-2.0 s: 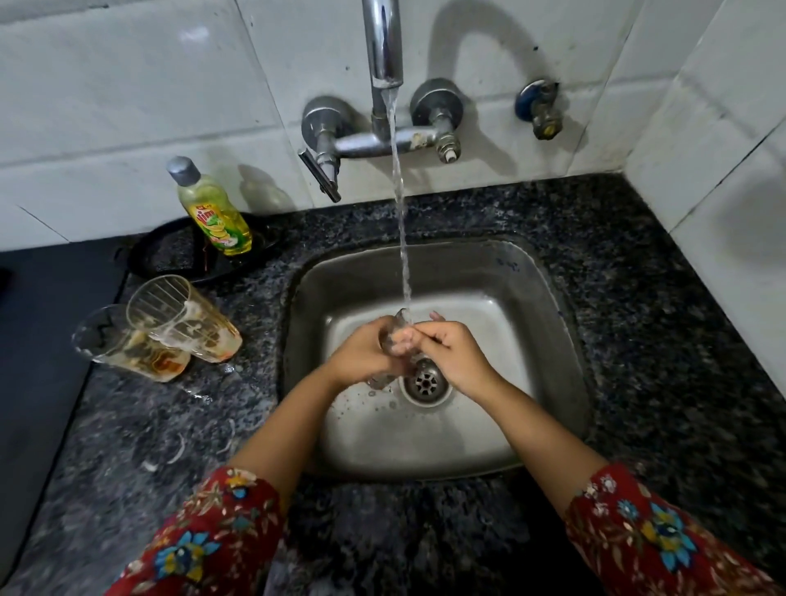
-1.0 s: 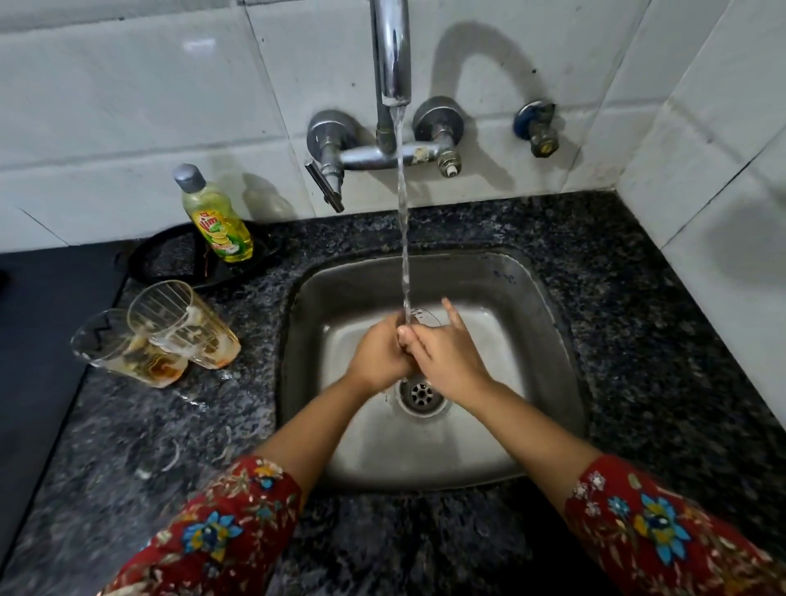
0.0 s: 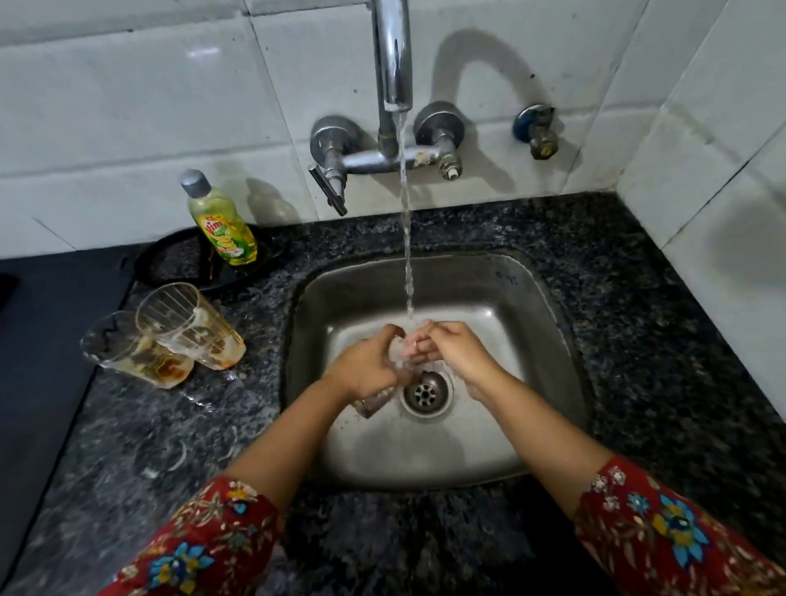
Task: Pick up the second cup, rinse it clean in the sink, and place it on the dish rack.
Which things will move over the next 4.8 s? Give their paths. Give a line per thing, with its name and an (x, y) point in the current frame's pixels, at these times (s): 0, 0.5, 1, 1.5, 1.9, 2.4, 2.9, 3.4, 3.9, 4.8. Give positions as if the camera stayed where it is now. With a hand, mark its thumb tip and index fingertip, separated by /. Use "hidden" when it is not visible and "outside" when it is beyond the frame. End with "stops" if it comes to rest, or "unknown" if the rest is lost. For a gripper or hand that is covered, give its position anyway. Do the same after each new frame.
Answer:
diamond-patterned clear glass: (386, 379) (402, 332) (401, 327) (416, 334) (427, 336) (434, 338) (412, 334) (422, 340) (453, 327) (391, 294)
left hand: (421, 376)/(404, 341) (385, 304)/(425, 321) (419, 299)/(409, 315) (429, 315)/(434, 321) (416, 295)/(435, 321) (357, 272)/(375, 269) (360, 197)/(308, 169) (378, 245)/(348, 210) (409, 328)/(401, 306) (308, 317)/(307, 295)
right hand: (425, 322)/(407, 338) (415, 326)/(407, 308) (419, 357)/(430, 326) (411, 376)/(405, 370) (407, 358)/(407, 340) (414, 360)/(417, 325) (394, 360)/(405, 316) (418, 357)/(422, 320) (427, 342)/(451, 297) (397, 270)/(388, 278)

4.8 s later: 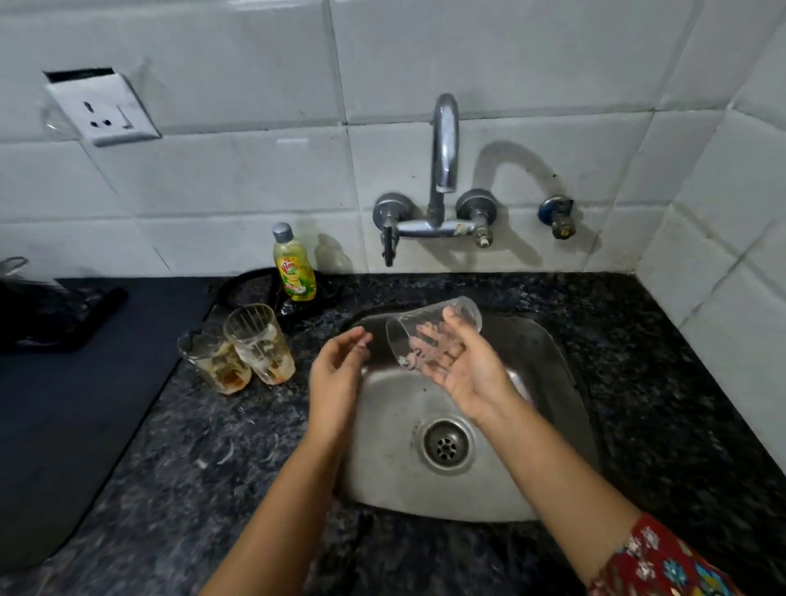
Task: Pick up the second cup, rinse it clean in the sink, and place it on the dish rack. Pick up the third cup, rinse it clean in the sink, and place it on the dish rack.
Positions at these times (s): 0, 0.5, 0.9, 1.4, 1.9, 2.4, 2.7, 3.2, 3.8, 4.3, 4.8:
diamond-patterned clear glass: (432, 333) (116, 275) (6, 284) outside outside outside outside outside hidden hidden hidden
tall ribbed clear glass: (260, 345) (260, 345) (260, 345) (260, 345) (260, 345) (260, 345) (260, 345) (265, 347) (447, 374) (484, 359) (468, 364)
left hand: (364, 344)/(365, 327) (8, 310)/(12, 293) outside outside outside (23, 326)/(36, 311) (119, 348)/(132, 338) (168, 344)/(182, 335) (382, 358)/(389, 343) (404, 231)/(415, 271) (400, 263)/(407, 282)
right hand: (439, 314)/(431, 321) (121, 253)/(120, 277) outside/(12, 276) outside/(8, 281) outside/(6, 290) (68, 288)/(45, 282) (196, 308)/(186, 289) (237, 359)/(270, 321) (421, 384)/(450, 342) (460, 371)/(488, 328) (445, 378)/(471, 334)

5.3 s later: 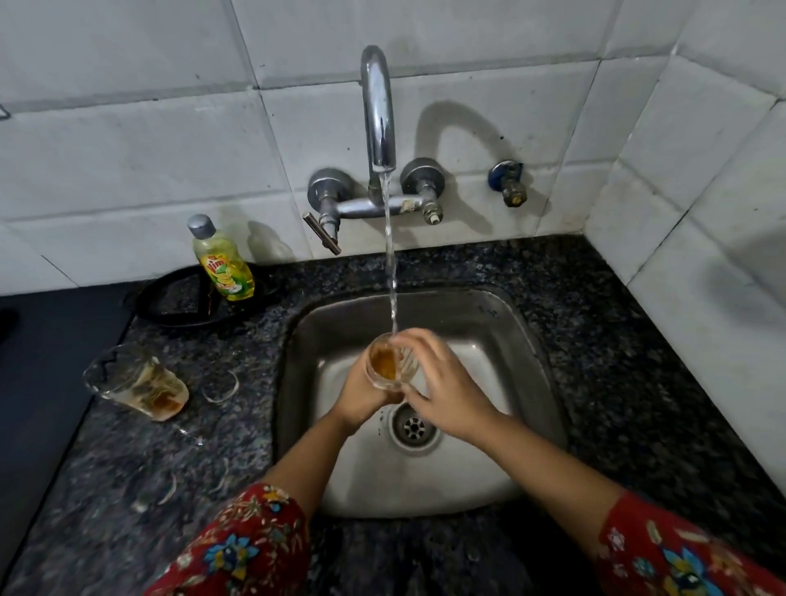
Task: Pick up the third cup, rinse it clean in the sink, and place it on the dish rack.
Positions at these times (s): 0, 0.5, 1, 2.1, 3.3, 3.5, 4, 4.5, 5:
tall ribbed clear glass: (389, 364) (388, 367) (390, 383) (388, 370) (379, 400) (386, 387) (378, 369) (393, 359) (387, 370)
left hand: (405, 396)/(401, 354) (404, 390)/(397, 355) (408, 415)/(407, 366) (406, 403)/(404, 361) (364, 425)/(375, 386) (394, 423)/(411, 377) (403, 396)/(404, 353) (411, 391)/(409, 348) (403, 405)/(409, 354)
right hand: (404, 391)/(388, 343) (397, 388)/(389, 385) (412, 392)/(404, 392) (407, 382)/(398, 374) (406, 432)/(374, 407) (414, 412)/(398, 411) (403, 379)/(394, 377) (412, 391)/(402, 394) (406, 378)/(397, 372)

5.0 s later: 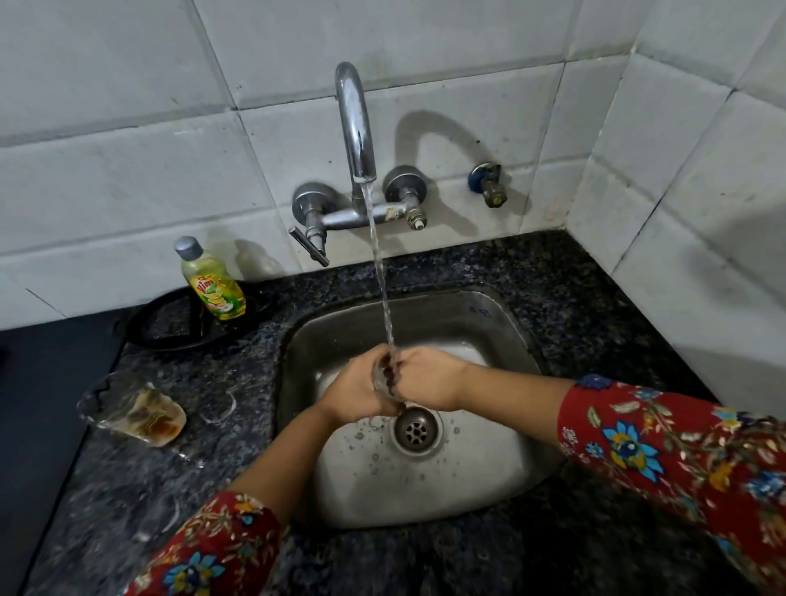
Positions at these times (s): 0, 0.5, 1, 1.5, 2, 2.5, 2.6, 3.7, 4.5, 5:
tall ribbed clear glass: (384, 377) (372, 403) (372, 359) (387, 356) (406, 370) (386, 377) (384, 386) (379, 363) (375, 361) (379, 341)
left hand: (403, 411)/(405, 359) (363, 361)/(388, 380) (359, 329)/(396, 341) (393, 325)/(399, 333) (397, 325)/(408, 333) (395, 380)/(413, 337) (383, 380)/(410, 339) (411, 366)/(410, 336) (406, 357)/(400, 332) (402, 339)/(385, 327)
right hand: (404, 384)/(395, 378) (376, 365)/(364, 365) (386, 370)/(386, 331) (384, 404)/(391, 383) (399, 404)/(391, 386) (401, 373)/(396, 370) (396, 370)/(398, 373) (385, 315)/(392, 333) (375, 316)/(382, 334) (365, 316)/(375, 333)

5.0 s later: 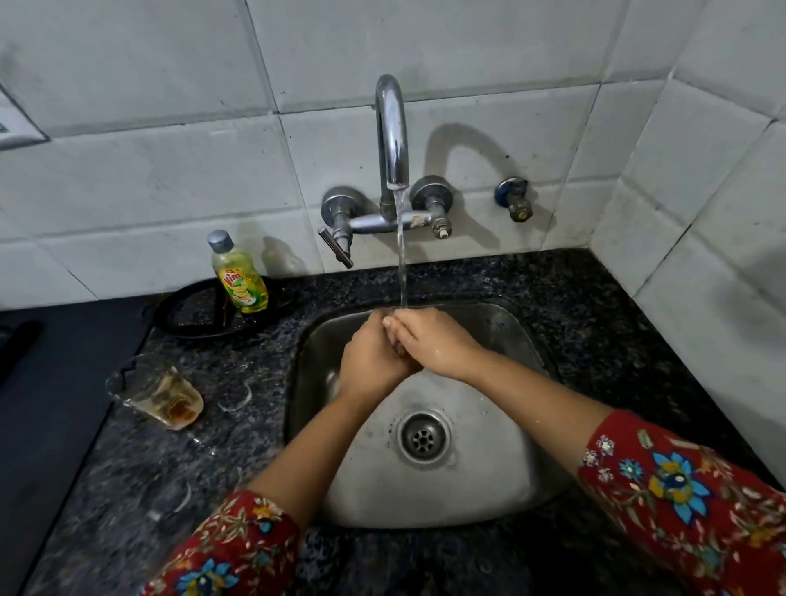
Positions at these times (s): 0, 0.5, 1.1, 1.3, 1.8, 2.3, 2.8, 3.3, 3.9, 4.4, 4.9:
tall ribbed clear glass: (395, 344) (396, 381) (387, 348) (389, 354) (420, 369) (392, 355) (416, 360) (425, 372) (428, 353) (434, 366) (155, 344)
left hand: (418, 344)/(402, 331) (412, 354)/(415, 344) (366, 321)/(404, 329) (388, 318)/(385, 344) (434, 334)/(430, 327) (354, 261)/(323, 250) (353, 254)/(325, 231) (398, 323)/(392, 309) (411, 352)/(446, 375) (400, 367)/(411, 369) (48, 372)/(69, 356)
right hand: (384, 319)/(392, 336) (400, 309)/(388, 328) (407, 316)/(392, 323) (404, 393)/(407, 371) (395, 388)/(396, 352) (378, 394)/(383, 342) (397, 390)/(418, 345) (409, 401)/(423, 357) (399, 362)/(428, 317) (404, 373)/(432, 330) (153, 312)/(153, 329)

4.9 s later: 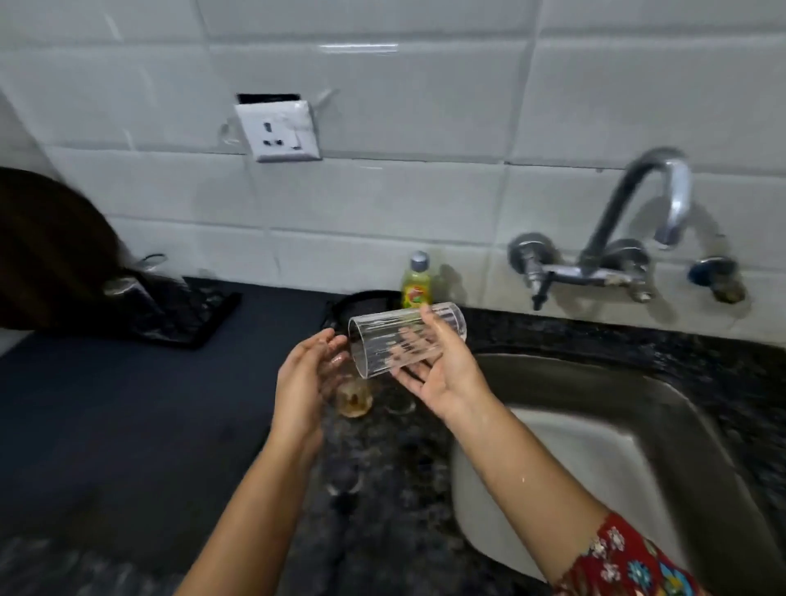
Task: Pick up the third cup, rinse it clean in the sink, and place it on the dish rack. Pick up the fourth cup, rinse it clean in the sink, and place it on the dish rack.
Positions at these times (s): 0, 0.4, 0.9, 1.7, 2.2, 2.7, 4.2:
tall ribbed clear glass: (407, 339) (222, 296) (203, 270) (190, 273) (196, 279) (196, 279) hidden
zigzag-patterned clear glass: (351, 391) (351, 391) (351, 391) (351, 391) (351, 391) (351, 391) (628, 396)
left hand: (325, 341)/(338, 332) (123, 330)/(137, 320) (112, 324)/(124, 317) (128, 321)/(137, 313) (166, 308)/(178, 298) (277, 361)/(292, 358) (564, 261)/(548, 308)
right hand: (416, 312)/(407, 326) (211, 276)/(225, 283) (184, 264)/(221, 251) (167, 277)/(203, 252) (217, 253)/(206, 253) (326, 402)/(376, 336) (606, 400)/(631, 375)

